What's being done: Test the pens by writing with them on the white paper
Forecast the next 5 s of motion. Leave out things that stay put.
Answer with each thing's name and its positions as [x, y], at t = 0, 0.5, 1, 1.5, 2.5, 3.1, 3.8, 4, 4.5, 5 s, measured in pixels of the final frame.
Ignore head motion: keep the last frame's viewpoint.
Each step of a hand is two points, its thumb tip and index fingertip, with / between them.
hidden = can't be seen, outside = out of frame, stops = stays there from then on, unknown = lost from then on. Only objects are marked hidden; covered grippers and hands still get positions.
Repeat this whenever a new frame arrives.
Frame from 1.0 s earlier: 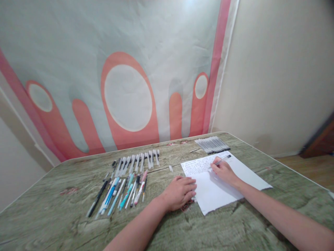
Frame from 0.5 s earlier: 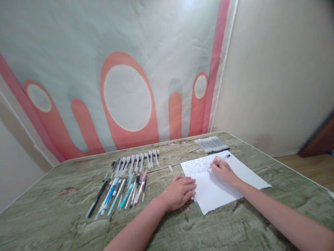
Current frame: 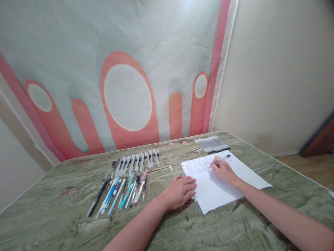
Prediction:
clear gel pen with black end: [221, 161] [221, 160] [222, 160] [222, 160] [221, 161] [221, 161] [221, 163] [206, 165] [183, 166] [182, 173]
right hand: [213, 164]/[215, 167] [213, 165]/[215, 167] [215, 164]/[216, 166] [214, 164]/[216, 167] [215, 165]/[216, 167] [215, 164]/[217, 167] [211, 163]/[211, 163] [197, 165]/[196, 165] [177, 164]/[178, 165] [176, 172]/[175, 169]

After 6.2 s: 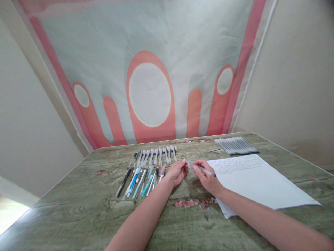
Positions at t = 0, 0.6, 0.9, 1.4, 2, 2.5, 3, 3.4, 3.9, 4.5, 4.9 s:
clear gel pen with black end: [203, 169] [204, 170] [204, 170] [203, 165] [202, 166] [202, 166] [198, 166] [196, 167] [192, 164] [193, 164] [190, 163]
translucent pen cap: hidden hidden hidden hidden [180, 161] [184, 160] [184, 160] [185, 156] [181, 154] stops
left hand: [185, 160]/[185, 163] [186, 161]/[186, 163] [188, 162]/[186, 164] [189, 170]/[193, 161] [184, 162]/[182, 157] [187, 162]/[185, 158] [182, 158]/[181, 158] [188, 160]/[183, 155] [186, 158]/[179, 151] [190, 161]/[181, 151] [186, 159]/[178, 152]

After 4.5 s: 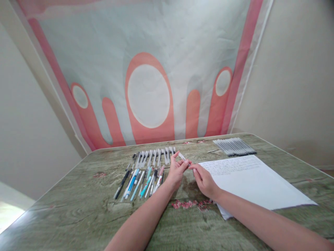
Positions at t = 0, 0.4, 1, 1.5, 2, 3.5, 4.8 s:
clear gel pen with black end: [191, 165] [188, 164] [202, 150] [216, 146] stops
clear gel pen barrel: [171, 151] [171, 151] [171, 151] [171, 151] [171, 151] [169, 154] [180, 156]
translucent pen cap: [182, 156] [179, 156] [196, 143] [212, 142] [213, 142] hidden hidden
black pen end plug: [174, 149] [174, 149] [174, 149] [174, 149] [174, 149] [174, 151] [183, 157]
left hand: [188, 162]/[180, 153] [185, 161]/[177, 153] [185, 161]/[178, 155] [185, 161]/[182, 158] [186, 163]/[183, 160] [176, 162]/[181, 159] [184, 167]/[187, 164]
right hand: [195, 172]/[188, 169] [192, 170]/[187, 167] [208, 156]/[209, 158] [223, 152]/[224, 153] [222, 152]/[225, 150] [176, 155]/[171, 149] [187, 157]/[181, 156]

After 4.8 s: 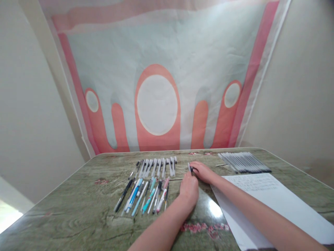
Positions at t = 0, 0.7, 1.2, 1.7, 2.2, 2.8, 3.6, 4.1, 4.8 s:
clear gel pen barrel: [189, 169] [194, 172] [196, 173] [196, 174] [194, 172] [194, 164] [171, 165] [173, 164] [183, 165]
black pen end plug: [192, 169] [201, 170] [202, 168] [201, 171] hidden hidden hidden hidden [203, 172]
left hand: [192, 181]/[195, 178] [194, 180]/[194, 179] [191, 184]/[190, 177] [190, 184]/[191, 182] [192, 175]/[192, 178] [197, 170]/[198, 169] [176, 163]/[178, 164] [179, 163]/[181, 164] [186, 164]/[186, 162]
right hand: [195, 170]/[188, 168] [201, 171]/[195, 168] [203, 169]/[199, 167] [204, 167]/[200, 164] [206, 162]/[203, 160] [196, 163]/[194, 168] [199, 173]/[199, 178] [199, 173]/[203, 178] [201, 165]/[204, 168]

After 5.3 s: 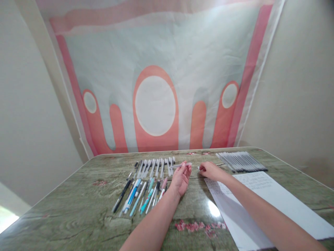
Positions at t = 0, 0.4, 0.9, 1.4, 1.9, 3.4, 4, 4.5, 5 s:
black pen end plug: [200, 170] [194, 164] [194, 164] [193, 165] [192, 165] [193, 165] [193, 165] [194, 165] hidden
right hand: [202, 172]/[201, 173] [195, 166]/[192, 165] [195, 165]/[192, 161] [194, 166]/[191, 163] [194, 165]/[192, 164] [195, 162]/[196, 168] [193, 166]/[194, 169] [194, 165]/[196, 169] [194, 163]/[197, 173]

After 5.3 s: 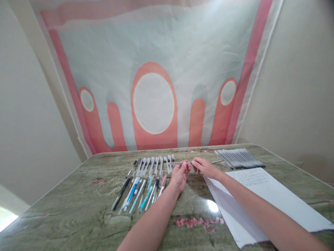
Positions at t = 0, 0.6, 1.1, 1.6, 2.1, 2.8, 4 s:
clear gel pen barrel: [181, 163] [186, 163] [203, 156] [244, 174] [258, 178] [257, 178] [261, 177]
translucent pen cap: hidden [177, 163] [200, 166] stops
black pen end plug: hidden hidden [207, 162] [237, 167] [270, 172] [270, 173] [277, 174]
left hand: [186, 163]/[186, 162] [187, 163]/[188, 161] [208, 174]/[214, 181] [231, 221]/[233, 209] [231, 221]/[233, 208] [232, 220]/[234, 209] [226, 205]/[226, 201]
right hand: [192, 162]/[195, 168] [193, 160]/[196, 167] [202, 155]/[195, 151] [236, 175]/[236, 177] [247, 182]/[249, 186] [247, 182]/[250, 186] [245, 179]/[247, 182]

